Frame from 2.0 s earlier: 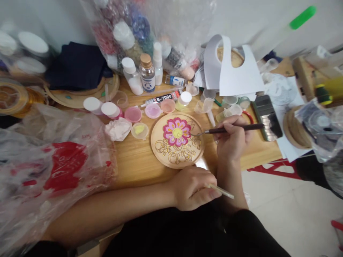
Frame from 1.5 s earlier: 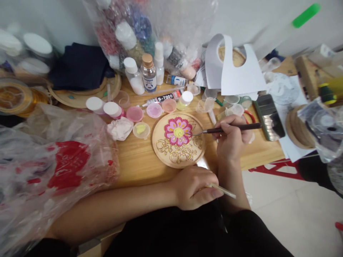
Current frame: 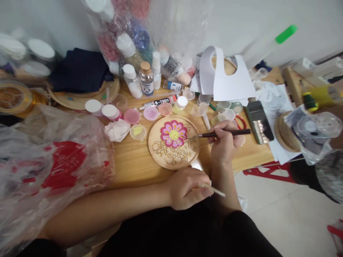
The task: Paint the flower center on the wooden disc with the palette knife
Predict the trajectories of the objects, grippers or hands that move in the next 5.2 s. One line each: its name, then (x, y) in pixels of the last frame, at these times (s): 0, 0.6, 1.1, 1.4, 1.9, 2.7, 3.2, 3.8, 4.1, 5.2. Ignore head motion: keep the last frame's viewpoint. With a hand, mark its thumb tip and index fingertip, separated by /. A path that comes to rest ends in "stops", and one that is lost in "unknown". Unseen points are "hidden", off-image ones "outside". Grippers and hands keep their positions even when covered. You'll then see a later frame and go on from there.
palette knife with dark handle: (215, 134) (217, 134) (216, 134) (216, 135) (220, 130) (220, 137) (217, 136) (216, 136) (215, 136) (209, 165)
thin pale stirring stick: (215, 190) (215, 190) (215, 190) (215, 190) (215, 190) (195, 188) (159, 161) (158, 160) (158, 159) (142, 146)
small cup of orange paint: hidden hidden hidden hidden hidden hidden (153, 177) (153, 175) (153, 175) (146, 159)
left hand: (216, 192)/(206, 196) (215, 193)/(205, 196) (216, 193)/(205, 197) (215, 193)/(205, 197) (214, 193)/(206, 197) (190, 197)/(191, 192) (150, 166)/(161, 176) (149, 163)/(163, 172) (149, 163)/(164, 173) (129, 155)/(157, 150)
right hand: (215, 130)/(213, 135) (219, 130)/(217, 134) (217, 130)/(216, 135) (216, 130)/(215, 135) (222, 127)/(221, 131) (226, 124)/(219, 136) (222, 124)/(218, 135) (220, 124)/(215, 136) (220, 125)/(215, 137) (218, 153)/(210, 163)

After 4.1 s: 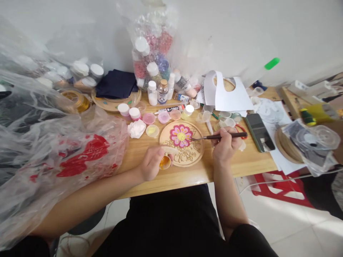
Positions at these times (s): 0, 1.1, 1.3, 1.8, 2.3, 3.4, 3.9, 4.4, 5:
palette knife with dark handle: (217, 137) (211, 151) (190, 155) (186, 150) (192, 150) (197, 152) (215, 147) (214, 144) (213, 148)
thin pale stirring stick: (169, 150) (158, 138) (158, 140) (160, 140) (160, 139) (164, 141) stops
small cup of orange paint: (165, 162) (160, 149) (159, 151) (161, 151) stops
left hand: (164, 149)/(172, 164) (149, 142)/(168, 145) (150, 145)/(170, 144) (152, 147)/(170, 146) (152, 145)/(168, 147) (154, 147)/(171, 149) stops
right hand: (221, 127)/(217, 137) (217, 141)/(211, 150) (190, 147)/(186, 155) (189, 141)/(185, 152) (197, 139)/(192, 150) (205, 140)/(199, 151) (225, 135)/(218, 147) (220, 134)/(215, 144) (218, 140)/(210, 147)

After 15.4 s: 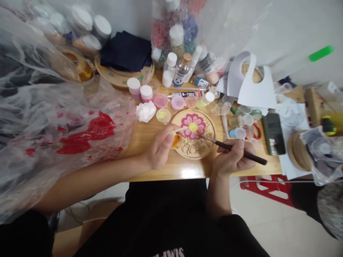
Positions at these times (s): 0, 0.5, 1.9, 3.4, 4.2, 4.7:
palette knife with dark handle: (229, 148) (235, 149) (207, 158) (211, 153) (239, 148) (231, 146)
left hand: (170, 135)/(184, 140) (170, 135)/(184, 140) (171, 145)/(185, 140) (171, 143)/(184, 140) (168, 141)/(185, 141) (168, 140)/(185, 141)
right hand: (240, 141)/(226, 148) (249, 145)/(231, 151) (208, 151)/(199, 154) (225, 145)/(210, 152) (256, 140)/(240, 150) (243, 137)/(230, 146)

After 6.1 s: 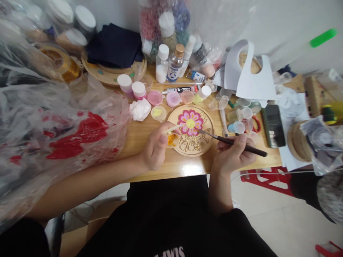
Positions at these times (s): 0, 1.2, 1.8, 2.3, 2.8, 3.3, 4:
palette knife with dark handle: (230, 142) (220, 147) stops
right hand: (244, 133)/(229, 142) (228, 143)/(219, 147) (227, 144)/(219, 147) stops

